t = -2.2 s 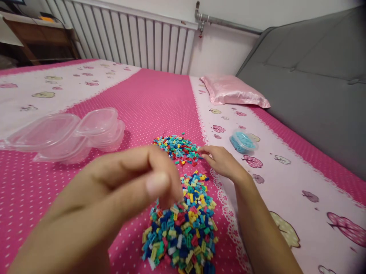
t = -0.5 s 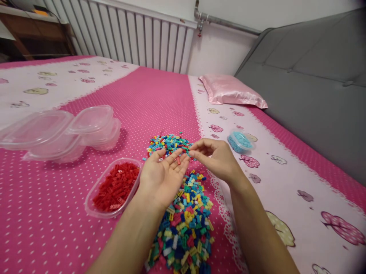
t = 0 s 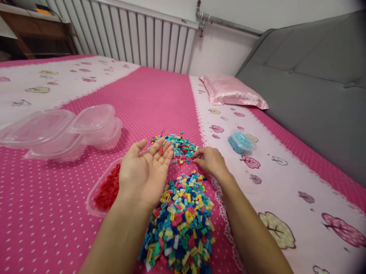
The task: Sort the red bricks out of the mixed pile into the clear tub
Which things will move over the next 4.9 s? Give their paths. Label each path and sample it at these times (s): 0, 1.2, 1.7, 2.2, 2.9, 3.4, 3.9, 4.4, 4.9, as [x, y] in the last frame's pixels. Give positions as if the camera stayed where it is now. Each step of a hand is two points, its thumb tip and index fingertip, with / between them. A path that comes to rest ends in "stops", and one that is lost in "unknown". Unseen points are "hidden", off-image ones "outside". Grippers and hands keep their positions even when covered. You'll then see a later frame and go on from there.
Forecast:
handful of red bricks: [161, 151] [169, 155] [173, 157] [161, 151] [161, 152] [167, 155] [176, 157] [163, 150] [162, 150]
left hand: [147, 142]/[162, 137] [158, 147]/[169, 140] [161, 146]/[174, 142] [144, 141]/[159, 135] [146, 142]/[160, 135] [153, 145]/[167, 140] [162, 147]/[176, 142] [147, 142]/[159, 135] [145, 141]/[158, 135]
right hand: [196, 159]/[193, 157] [189, 150]/[188, 149] [192, 147]/[189, 145] [202, 151]/[198, 149] [199, 153]/[193, 153] [195, 145]/[193, 142] [187, 149]/[184, 144] [196, 148]/[190, 144] [184, 159]/[181, 158]

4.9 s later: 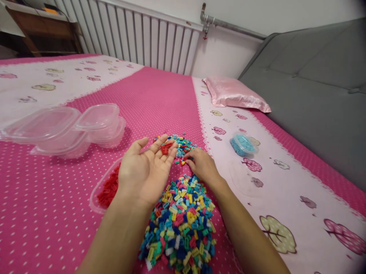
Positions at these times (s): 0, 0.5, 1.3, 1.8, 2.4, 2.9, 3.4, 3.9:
handful of red bricks: [166, 149] [168, 151] [177, 154] [165, 150] [166, 151] [170, 153] [177, 156] [166, 150]
left hand: [150, 141]/[163, 135] [154, 142]/[165, 135] [163, 145]/[173, 139] [150, 141]/[162, 134] [150, 140]/[166, 135] [156, 142]/[169, 138] [163, 145]/[176, 140] [150, 141]/[163, 134]
right hand: [187, 160]/[184, 159] [190, 151]/[188, 149] [189, 150]/[185, 146] [189, 159]/[184, 158] [186, 162]/[184, 162] [191, 148]/[188, 146] [189, 149]/[181, 144] [186, 157]/[181, 155]

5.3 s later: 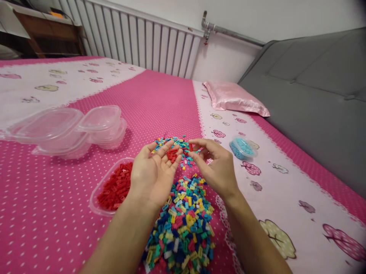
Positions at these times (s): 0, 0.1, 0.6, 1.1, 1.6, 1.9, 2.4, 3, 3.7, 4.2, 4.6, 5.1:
handful of red bricks: [172, 155] [174, 156] [178, 159] [166, 153] [166, 153] [166, 152] [165, 152] [166, 153] [172, 156] [177, 159] [163, 152] [161, 151]
left hand: [159, 147]/[170, 139] [161, 147]/[172, 140] [165, 148]/[178, 143] [151, 143]/[166, 138] [150, 142]/[165, 137] [151, 142]/[166, 137] [151, 142]/[164, 136] [151, 143]/[165, 136] [158, 145]/[170, 139] [164, 147]/[176, 142] [147, 142]/[161, 136] [144, 141]/[159, 136]
right hand: [193, 153]/[189, 142] [192, 154]/[188, 143] [188, 156]/[184, 142] [187, 159]/[180, 157] [187, 160]/[182, 162] [185, 160]/[178, 158] [185, 163]/[181, 161] [184, 163]/[184, 162] [191, 151]/[191, 150] [193, 148]/[188, 143] [180, 161]/[174, 154] [174, 167]/[171, 157]

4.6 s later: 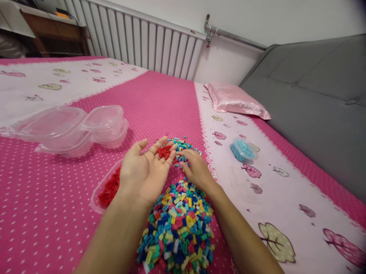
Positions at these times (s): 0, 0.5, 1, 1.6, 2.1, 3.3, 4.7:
handful of red bricks: [165, 152] [163, 151] [163, 151] [163, 152] [163, 152] [177, 162] [107, 174]
left hand: [150, 142]/[164, 137] [146, 141]/[162, 136] [146, 142]/[162, 137] [147, 142]/[162, 136] [147, 142]/[162, 136] [168, 151]/[175, 145] [88, 154]/[111, 156]
right hand: [182, 161]/[175, 155] [175, 168]/[172, 158] [177, 166]/[172, 158] [173, 171]/[170, 163] [176, 169]/[170, 162] [188, 160]/[180, 150] [247, 247]/[243, 231]

